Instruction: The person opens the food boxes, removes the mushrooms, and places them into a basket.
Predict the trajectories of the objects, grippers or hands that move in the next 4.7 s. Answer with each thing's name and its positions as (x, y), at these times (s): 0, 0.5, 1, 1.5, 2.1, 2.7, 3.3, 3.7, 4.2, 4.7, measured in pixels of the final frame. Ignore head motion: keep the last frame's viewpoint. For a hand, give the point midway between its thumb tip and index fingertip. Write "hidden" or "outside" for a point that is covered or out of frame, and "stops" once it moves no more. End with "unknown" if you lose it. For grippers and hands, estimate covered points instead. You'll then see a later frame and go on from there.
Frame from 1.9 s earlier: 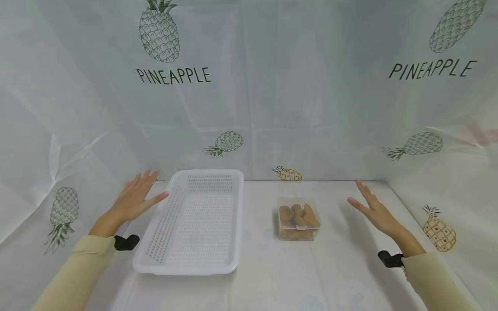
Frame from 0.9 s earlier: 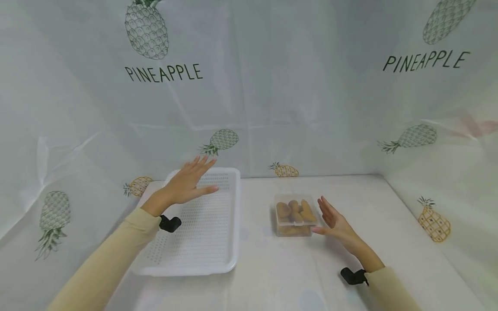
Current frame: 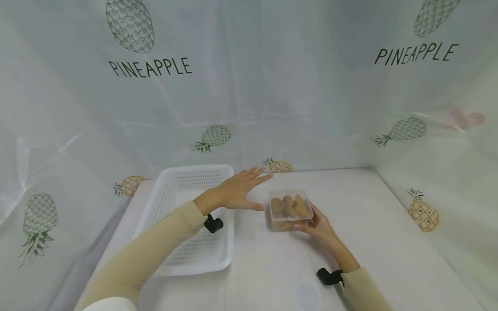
clear hinged food box lid: (290, 206) (290, 206) (292, 205) (291, 205) (291, 204) (290, 204) (291, 205) (290, 203) (291, 196) (290, 186)
left hand: (271, 193) (294, 212) (301, 222) (307, 219) (307, 218) (307, 218) (307, 214) (308, 217) (303, 205) (300, 192)

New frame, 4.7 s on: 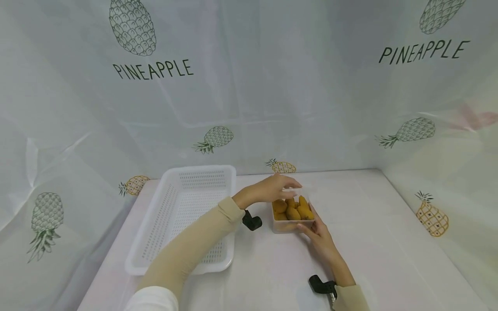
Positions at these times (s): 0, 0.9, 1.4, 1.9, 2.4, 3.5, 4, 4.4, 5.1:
clear hinged food box lid: (292, 187) (291, 177) (289, 175) (289, 175) (287, 177) (286, 181) (286, 183) (286, 181) (285, 176)
left hand: (301, 193) (286, 168) (280, 162) (278, 162) (275, 164) (272, 176) (273, 178) (272, 176) (266, 162)

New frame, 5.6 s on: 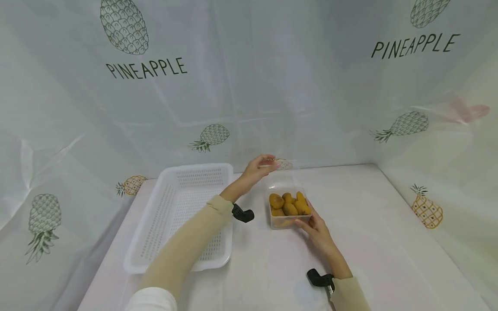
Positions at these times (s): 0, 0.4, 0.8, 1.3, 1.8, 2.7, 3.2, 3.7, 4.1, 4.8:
yellow-brown mushroom: (276, 201) (276, 201) (276, 201) (275, 202) (275, 201) (275, 196) (272, 187) (260, 182) (243, 177) (208, 178)
left hand: (278, 162) (283, 192) (284, 200) (282, 204) (282, 206) (283, 199) (278, 190) (266, 180) (248, 174) (213, 172)

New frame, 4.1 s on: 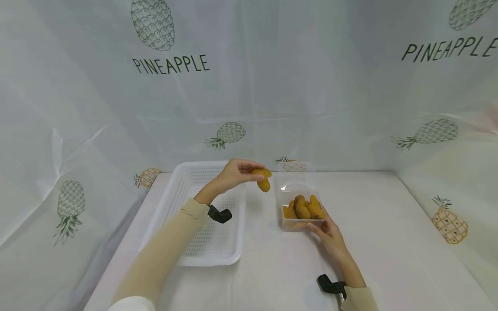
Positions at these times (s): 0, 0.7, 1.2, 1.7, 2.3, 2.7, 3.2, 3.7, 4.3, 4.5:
yellow-brown mushroom: (263, 178) (229, 177) (213, 183) (215, 217) stops
left hand: (264, 174) (230, 170) (214, 176) (207, 182) (224, 178) (244, 176) (270, 178) (300, 186) (324, 205) (324, 208)

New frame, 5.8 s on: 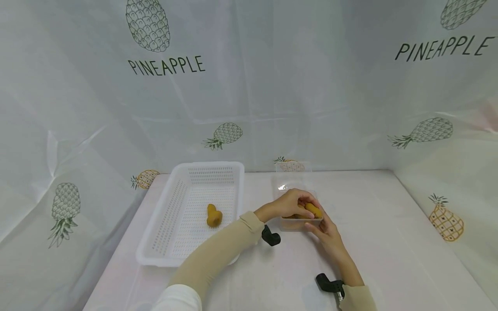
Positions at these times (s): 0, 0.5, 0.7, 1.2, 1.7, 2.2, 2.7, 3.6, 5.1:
yellow-brown mushroom: (314, 209) (310, 201) (307, 196) (287, 181) (257, 171) (233, 173) (222, 182) (220, 199) (220, 199)
left hand: (321, 215) (315, 202) (311, 197) (291, 180) (259, 170) (235, 171) (225, 180) (220, 187) (300, 197)

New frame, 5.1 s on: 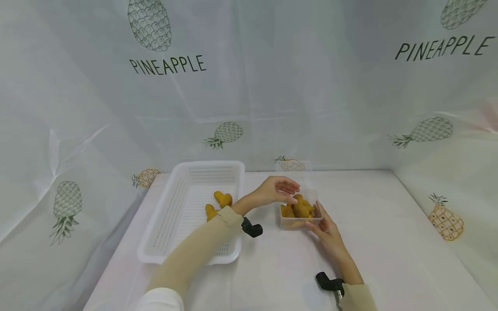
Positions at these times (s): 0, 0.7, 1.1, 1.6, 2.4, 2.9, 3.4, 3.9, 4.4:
yellow-brown mushroom: (302, 211) (302, 211) (302, 210) (303, 210) (300, 196) (284, 184) (250, 175) (218, 177) (198, 183)
left hand: (300, 196) (310, 210) (308, 212) (308, 213) (300, 194) (282, 182) (245, 172) (211, 176) (193, 183)

